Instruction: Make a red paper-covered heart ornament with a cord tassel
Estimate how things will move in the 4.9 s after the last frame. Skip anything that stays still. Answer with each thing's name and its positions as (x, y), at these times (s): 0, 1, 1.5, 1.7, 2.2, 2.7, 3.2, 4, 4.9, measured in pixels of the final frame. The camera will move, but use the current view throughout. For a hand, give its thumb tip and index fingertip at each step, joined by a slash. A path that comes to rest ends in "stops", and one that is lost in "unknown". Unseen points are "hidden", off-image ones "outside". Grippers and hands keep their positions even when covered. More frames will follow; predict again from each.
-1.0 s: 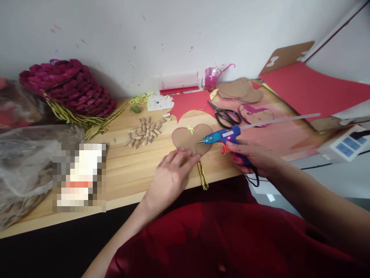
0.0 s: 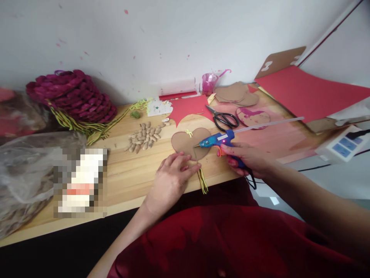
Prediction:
blue hot glue gun: (221, 139) (228, 134) (227, 130) (225, 131) (222, 128) (218, 127) (217, 127) (216, 126) (214, 127)
left hand: (184, 171)/(199, 166) (184, 169)/(199, 162) (187, 136)/(195, 131) (185, 136)/(194, 125) (187, 137)/(194, 124) (187, 138)/(193, 129) (188, 138)/(192, 131) (189, 139)/(192, 133) (191, 142)/(193, 134)
right hand: (219, 146)/(224, 154) (223, 142)/(229, 150) (220, 140)/(227, 146) (219, 139)/(227, 145) (215, 137)/(224, 144) (212, 136)/(221, 143) stops

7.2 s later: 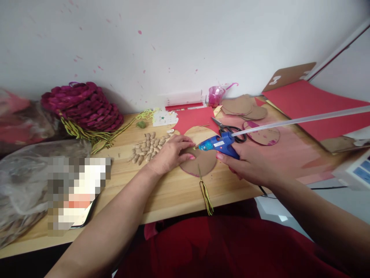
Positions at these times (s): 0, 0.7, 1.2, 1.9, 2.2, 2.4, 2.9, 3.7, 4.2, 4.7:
left hand: (194, 156)/(197, 147) (195, 156)/(198, 147) (194, 157)/(198, 147) (194, 157)/(198, 146) (194, 156)/(197, 143) (195, 156)/(195, 147) (194, 157)/(195, 138) (195, 155)/(202, 131) (194, 154)/(198, 140) (196, 158)/(198, 146)

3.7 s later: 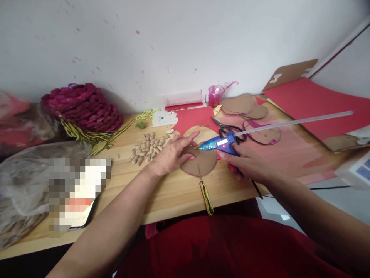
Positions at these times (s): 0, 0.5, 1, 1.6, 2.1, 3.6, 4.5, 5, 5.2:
left hand: (194, 155)/(201, 131) (194, 155)/(198, 140) (195, 158)/(198, 146) stops

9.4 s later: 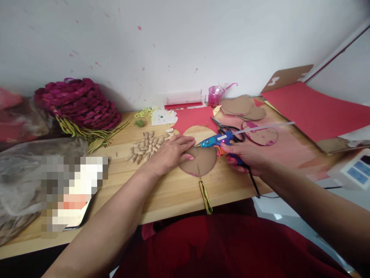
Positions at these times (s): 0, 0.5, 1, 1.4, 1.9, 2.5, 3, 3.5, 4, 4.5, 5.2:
blue hot glue gun: (222, 139) (222, 139) (223, 139) (222, 139) (224, 141) (223, 144) (223, 143) (223, 139) (222, 144) (251, 133) (255, 134)
left hand: (193, 157)/(196, 142) (193, 157)/(196, 142) (193, 156)/(196, 142) (193, 157)/(196, 142) (193, 157)/(196, 142) (193, 157)/(196, 142) (193, 157)/(196, 142) (193, 157)/(196, 142) (193, 157)/(196, 141) (181, 135)/(184, 133) (184, 127)/(177, 122)
right hand: (219, 144)/(225, 151) (220, 144)/(224, 150) (220, 145)/(227, 150) (219, 144)/(225, 150) (220, 147)/(225, 153) (219, 149)/(226, 156) (220, 148)/(227, 155) (220, 145)/(227, 152) (218, 149)/(224, 156) (246, 140)/(247, 148) (248, 142)/(244, 147)

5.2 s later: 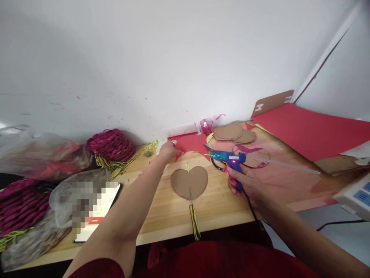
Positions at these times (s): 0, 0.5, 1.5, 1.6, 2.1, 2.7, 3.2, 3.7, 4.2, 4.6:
blue hot glue gun: (233, 159) (243, 158) (239, 164) (237, 166) (225, 165) (219, 162) stops
red paper scrap with curved cutout: (188, 144) (178, 123) (196, 190) (195, 191) (190, 188) (188, 184) stops
left hand: (182, 154)/(177, 151) (168, 137)/(166, 136) (165, 176)/(163, 167) (160, 179)/(162, 170) (174, 181)/(172, 176) (174, 178)/(171, 171) (175, 179)/(172, 171) (175, 179)/(174, 171) (175, 179)/(174, 171) (175, 179)/(172, 167)
right hand: (226, 167)/(228, 171) (234, 164)/(236, 168) (219, 178)/(225, 172) (217, 180)/(224, 174) (211, 180)/(217, 178) (207, 176)/(211, 169) (210, 177)/(210, 169) (211, 180)/(212, 175) (213, 180)/(215, 178) (213, 179)/(214, 173)

